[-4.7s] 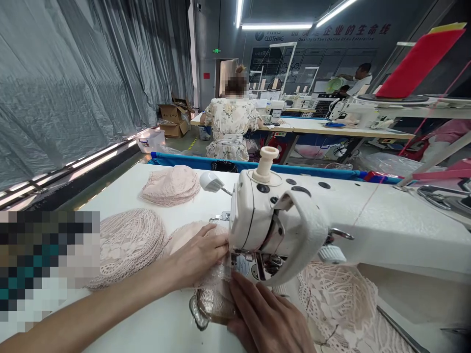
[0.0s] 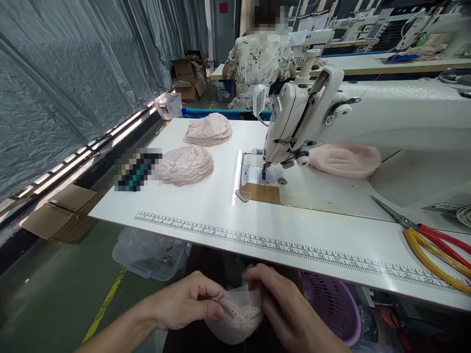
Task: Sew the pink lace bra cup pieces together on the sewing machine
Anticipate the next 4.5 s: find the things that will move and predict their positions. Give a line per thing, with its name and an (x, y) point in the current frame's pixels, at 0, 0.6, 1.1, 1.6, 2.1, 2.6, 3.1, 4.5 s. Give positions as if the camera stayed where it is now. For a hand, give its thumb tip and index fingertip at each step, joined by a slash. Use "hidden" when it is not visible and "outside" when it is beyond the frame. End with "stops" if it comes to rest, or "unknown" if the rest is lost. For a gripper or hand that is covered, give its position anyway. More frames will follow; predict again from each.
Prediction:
pink lace and mesh bra cup: (235, 314) (233, 305) (238, 318) (229, 318) (236, 323) (228, 305) (213, 291) (203, 295)
left hand: (234, 310)/(245, 320) (220, 297)/(226, 307) (231, 314)/(233, 316) (214, 306)/(216, 312) (208, 305)/(210, 311) (201, 286)/(202, 292) (185, 271)/(190, 267) (165, 282)/(164, 294)
right hand: (265, 294)/(243, 278) (250, 312)/(237, 289) (257, 339)/(251, 327) (256, 340)/(252, 325) (258, 335)/(249, 334) (259, 305)/(248, 318) (261, 324)/(238, 283) (250, 283)/(240, 290)

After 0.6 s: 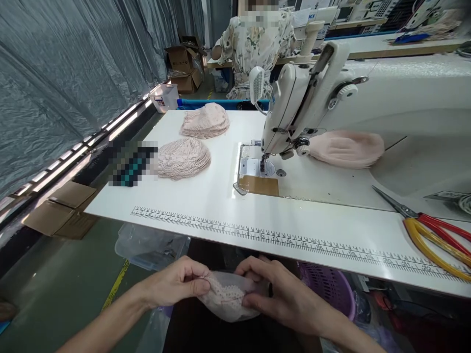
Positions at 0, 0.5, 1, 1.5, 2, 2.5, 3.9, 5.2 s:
pink lace and mesh bra cup: (231, 296) (237, 309) (227, 308) (234, 313) (226, 297) (212, 283) (201, 288) (217, 254)
left hand: (218, 289)/(225, 298) (229, 305)/(232, 307) (212, 297)/(214, 303) (206, 297)/(209, 302) (199, 278)/(201, 284) (183, 264)/(189, 260) (164, 275)/(163, 286) (220, 254)/(218, 249)
right hand: (249, 302)/(236, 280) (255, 328)/(250, 316) (254, 328)/(250, 314) (256, 325)/(247, 324) (257, 297)/(246, 308) (259, 314)/(237, 275) (248, 275)/(238, 282) (215, 283)/(208, 265)

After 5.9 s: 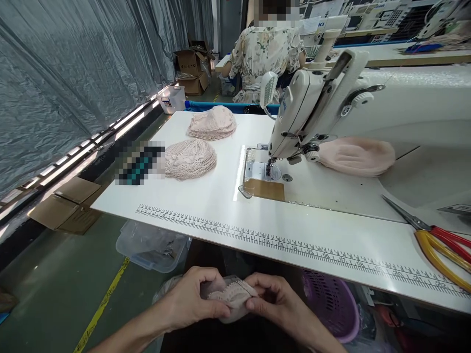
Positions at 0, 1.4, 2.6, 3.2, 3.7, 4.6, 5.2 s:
pink lace and mesh bra cup: (231, 297) (239, 306) (238, 307) (231, 314) (238, 303) (233, 305) (234, 303)
left hand: (231, 313)/(221, 300) (232, 316)/(234, 317) (226, 306)/(230, 310) (224, 297)/(232, 309) (217, 310)/(224, 309) (230, 314)/(234, 308) (220, 317)/(230, 309)
right hand: (242, 301)/(240, 302) (240, 298)/(248, 307) (261, 289)/(269, 300) (243, 322)/(242, 317) (249, 302)/(251, 306) (231, 303)/(241, 310) (234, 306)/(251, 306)

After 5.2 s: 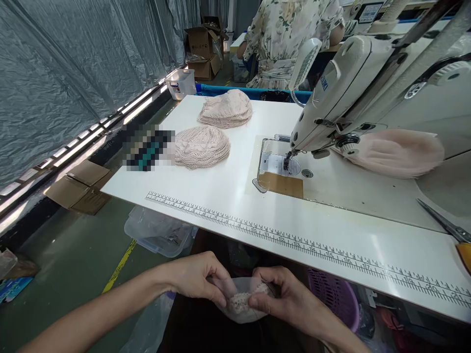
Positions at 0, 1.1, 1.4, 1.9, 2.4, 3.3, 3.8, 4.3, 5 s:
pink lace and mesh bra cup: (244, 299) (245, 301) (246, 304) (242, 304) (244, 313) (241, 306) (243, 312) (241, 317) (245, 316)
left hand: (229, 311)/(240, 305) (236, 324)/(242, 309) (240, 315)/(242, 308) (236, 312)/(234, 311) (246, 314)/(238, 315) (249, 311)/(240, 311) (253, 311)/(246, 301) (255, 295)/(246, 306) (256, 308)/(253, 306)
right hand: (245, 303)/(261, 304) (245, 309)/(256, 304) (253, 308)/(257, 308) (252, 300)/(255, 312) (249, 317)/(255, 314) (246, 303)/(249, 310) (248, 296)/(254, 313) (249, 296)/(257, 313) (249, 295)/(259, 314)

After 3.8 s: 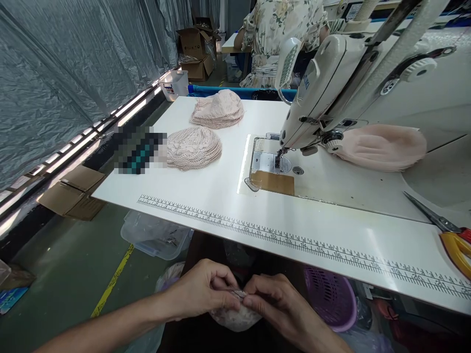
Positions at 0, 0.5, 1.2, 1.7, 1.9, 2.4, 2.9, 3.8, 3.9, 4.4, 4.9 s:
pink lace and mesh bra cup: (237, 311) (235, 316) (239, 314) (245, 317) (240, 314) (245, 305) (241, 314) (242, 313) (241, 313) (240, 313) (237, 311)
left hand: (246, 309)/(240, 299) (247, 293)/(239, 305) (249, 307)/(246, 304) (253, 316)/(252, 306) (249, 314)/(249, 306) (237, 323)/(238, 316) (235, 328)/(232, 322) (241, 342)/(237, 323) (240, 334)/(238, 323) (233, 322)/(229, 320) (235, 321)/(230, 317)
right hand: (241, 295)/(248, 311) (242, 294)/(251, 312) (243, 293)/(253, 312) (249, 298)/(259, 315) (249, 298)/(256, 312) (248, 297)/(261, 300) (245, 311)/(252, 310) (249, 310)/(253, 304) (249, 312)/(251, 300) (245, 319)/(251, 308) (244, 312)/(249, 312)

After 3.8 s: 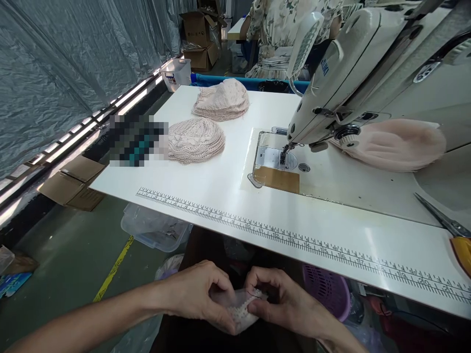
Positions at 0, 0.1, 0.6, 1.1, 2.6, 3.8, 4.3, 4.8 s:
pink lace and mesh bra cup: (241, 310) (240, 310) (238, 309) (236, 308) (228, 308) (233, 308) (233, 307) (232, 303)
left hand: (240, 340)/(236, 319) (238, 331)/(237, 319) (232, 318)/(228, 316) (234, 318)/(229, 313) (224, 303)/(229, 310) (232, 319)/(221, 312) (238, 316)/(224, 314) (238, 313)/(219, 309)
right hand: (248, 308)/(252, 301) (248, 309)/(250, 298) (244, 317)/(250, 305) (243, 309)/(248, 309) (249, 301)/(253, 303) (244, 301)/(247, 306) (240, 308)/(244, 306) (238, 305)/(242, 302)

